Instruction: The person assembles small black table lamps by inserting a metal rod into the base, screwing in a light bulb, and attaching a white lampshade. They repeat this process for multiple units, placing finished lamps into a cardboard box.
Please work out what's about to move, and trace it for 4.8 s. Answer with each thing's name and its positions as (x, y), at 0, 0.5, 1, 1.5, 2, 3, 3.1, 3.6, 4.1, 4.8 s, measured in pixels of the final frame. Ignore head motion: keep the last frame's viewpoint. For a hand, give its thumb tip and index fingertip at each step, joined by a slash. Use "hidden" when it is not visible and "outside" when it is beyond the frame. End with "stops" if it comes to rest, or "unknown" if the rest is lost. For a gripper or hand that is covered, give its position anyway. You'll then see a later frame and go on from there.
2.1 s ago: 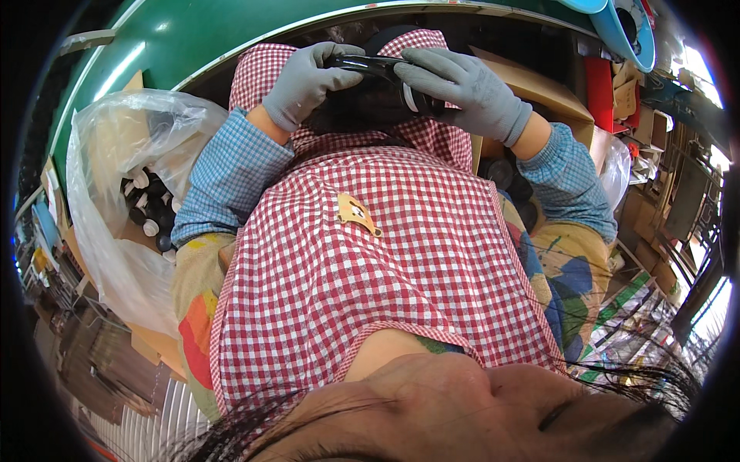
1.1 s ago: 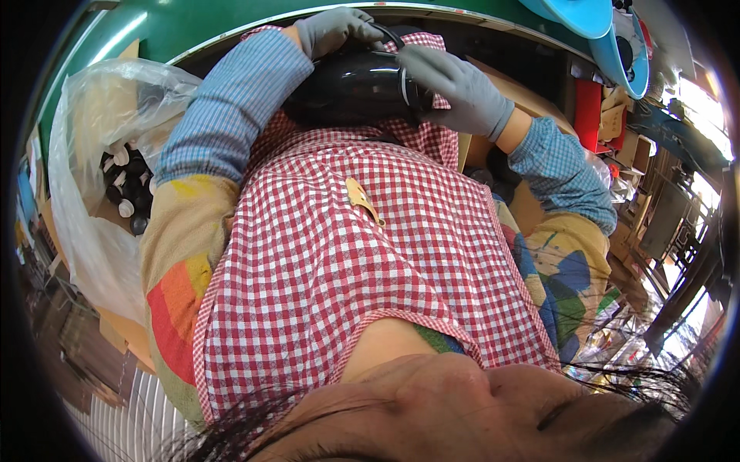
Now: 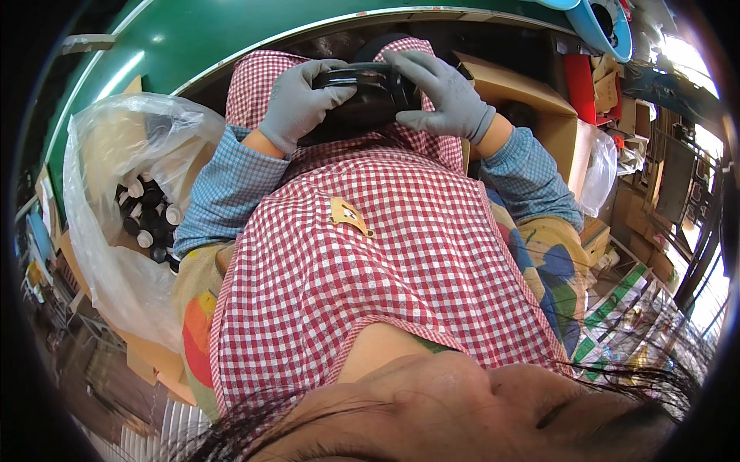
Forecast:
black thermos jug: (361, 99) (326, 85) hidden hidden hidden hidden hidden hidden hidden hidden
black thermos jug: hidden hidden hidden hidden hidden hidden hidden hidden (304, 292) (166, 242)
left hand: (350, 92)/(349, 70) (283, 99)/(280, 76) unknown
right hand: (399, 111)/(392, 46) (402, 46)/(388, 17) (393, 67)/(379, 40) (433, 117)/(420, 73) (513, 40)/outside unknown

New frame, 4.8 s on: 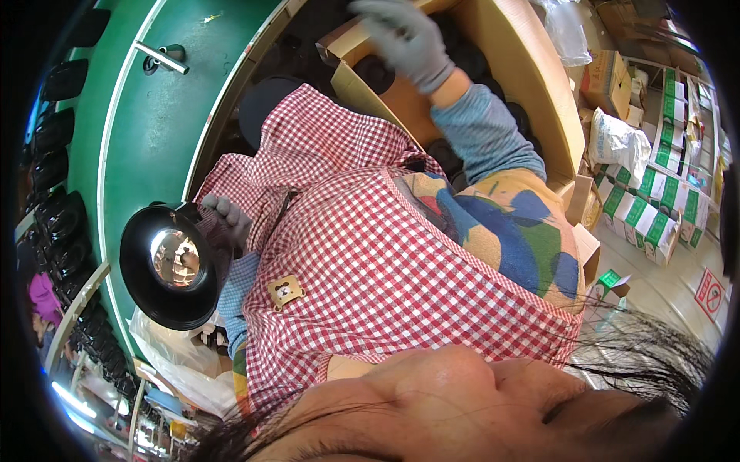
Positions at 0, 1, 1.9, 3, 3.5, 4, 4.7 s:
black thermos jug: (176, 261) (183, 219) (215, 225) (217, 218) (205, 228) (215, 214) (238, 195)
round black base cap: hidden (389, 81) (223, 188) (239, 165) (219, 182) (238, 157) (248, 159)
left hand: (202, 211)/(196, 191) (181, 199)/(163, 182) (214, 203)/(200, 181) unknown
right hand: (363, 33)/(357, 13) (377, 100)/(402, 67) (275, 220)/(185, 175) (250, 182)/(201, 136) (243, 194)/(185, 153) (225, 169)/(191, 141) (243, 151)/(199, 133)

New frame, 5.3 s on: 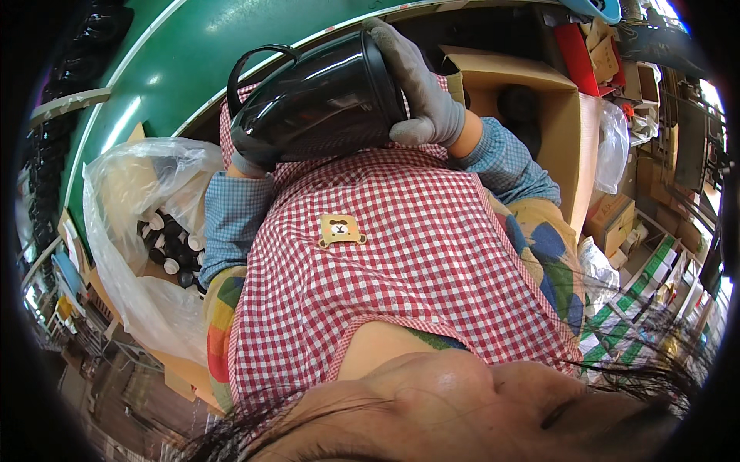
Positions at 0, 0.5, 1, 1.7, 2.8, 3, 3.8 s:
black thermos jug: (314, 102) (292, 121) (332, 112) (342, 113) (335, 108) (326, 100) (337, 113)
round black base cap: (386, 85) hidden hidden hidden hidden hidden (334, 83)
left hand: (284, 101)/(298, 81) (255, 103)/(253, 86) (321, 145)/(319, 97) (334, 146)/(333, 111) (332, 137)/(322, 86) (306, 132)/(275, 79) (317, 74)/(304, 68)
right hand: (390, 139)/(374, 35) (341, 43)/(329, 8) (345, 143)/(318, 97) (349, 138)/(332, 114) (349, 130)/(320, 72) (340, 113)/(312, 43) outside

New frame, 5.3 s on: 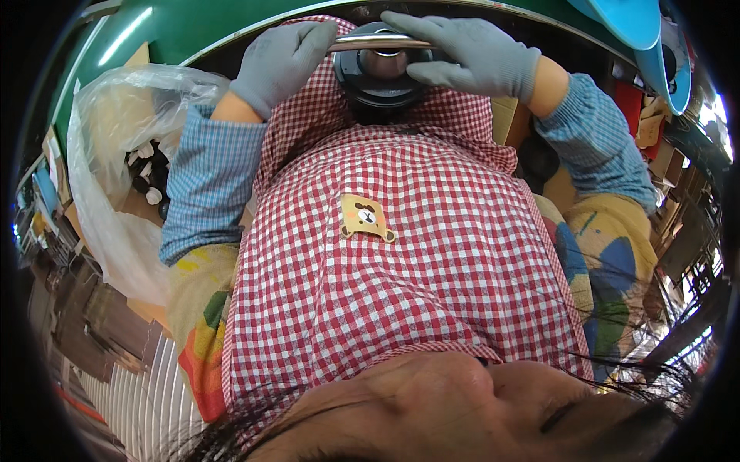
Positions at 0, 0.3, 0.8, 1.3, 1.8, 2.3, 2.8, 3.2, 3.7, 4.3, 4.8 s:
round black base cap: (382, 72) (382, 72) (382, 72) (382, 72) (382, 72) (382, 72) (382, 72) (382, 72) (382, 72) (402, 63) (392, 58)
metal T-handle wrench: (383, 49) (391, 58) (387, 63) (394, 49) (406, 60) (400, 73) (415, 52) (397, 53) (406, 44) hidden hidden
left hand: (335, 31)/(319, 45) (335, 47)/(344, 40) outside (468, 127)/(482, 114) (487, 139)/(497, 125) (479, 155)/(481, 149) (433, 174)/(430, 158) (434, 94)/(408, 60) (397, 86)/(401, 46) (394, 126)/(414, 58) (370, 111)/(392, 41)
right hand: (410, 67)/(389, 17) (420, 84)/(377, 31) (423, 80)/(357, 17) (349, 3)/outside (340, 38)/(334, 26) (333, 57)/(348, 47) (426, 69)/(401, 18) (397, 67)/(396, 21) (403, 52)/(419, 15) outside (405, 117)/(402, 45)

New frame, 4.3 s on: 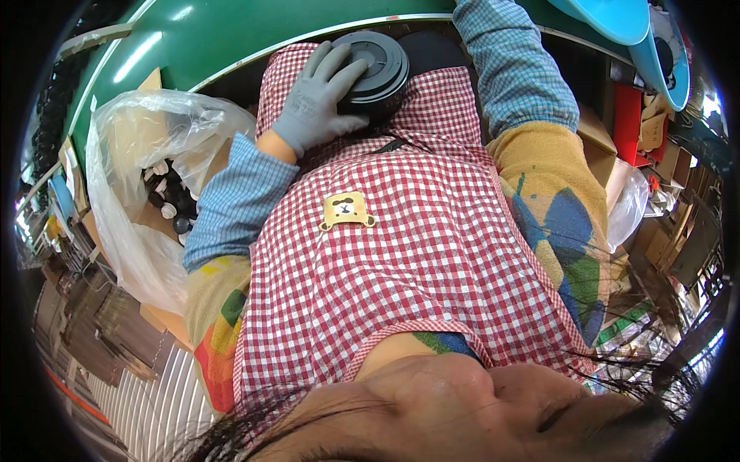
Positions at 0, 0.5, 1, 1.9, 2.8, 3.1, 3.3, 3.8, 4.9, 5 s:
black thermos jug: (370, 102) (358, 102) (357, 96) (360, 126) (340, 129) (368, 135) (349, 140) (358, 141) (359, 127) (361, 126)
round black base cap: (370, 65) (359, 61) (365, 51) (367, 126) (375, 123) (378, 122) (372, 144) (372, 127) (355, 119) (356, 116)
left hand: (361, 117)/(368, 61) (337, 107)/(348, 51) (335, 96)/(346, 58) (385, 94)/(410, 87) (376, 85)/(396, 76) (380, 109)/(404, 108) (387, 94)/(413, 87) (384, 116)/(409, 98) (316, 116)/(328, 72) (317, 112)/(329, 70)
right hand: outside (365, 109)/(355, 53) (379, 98)/(369, 26) (369, 158)/(322, 136) (333, 166)/(288, 138) (399, 179)/(332, 129) (347, 193)/(305, 157) (388, 185)/(326, 143) (361, 117)/(357, 70) (363, 115)/(360, 71)

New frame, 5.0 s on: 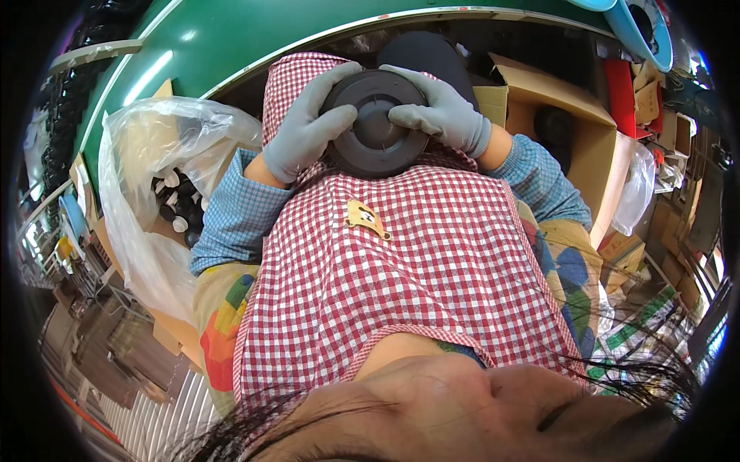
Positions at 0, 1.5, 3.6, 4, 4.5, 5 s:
black thermos jug: (377, 137) (368, 94) (362, 104) (360, 114) (366, 123) (366, 114)
left hand: (343, 107)/(354, 69) (334, 122)/(330, 96) (309, 118)/(320, 84) (313, 133)/(314, 116) (322, 150)/(319, 127) (327, 135)/(325, 100)
right hand: (389, 112)/(382, 72) (387, 115)/(399, 28) outside outside outside outside

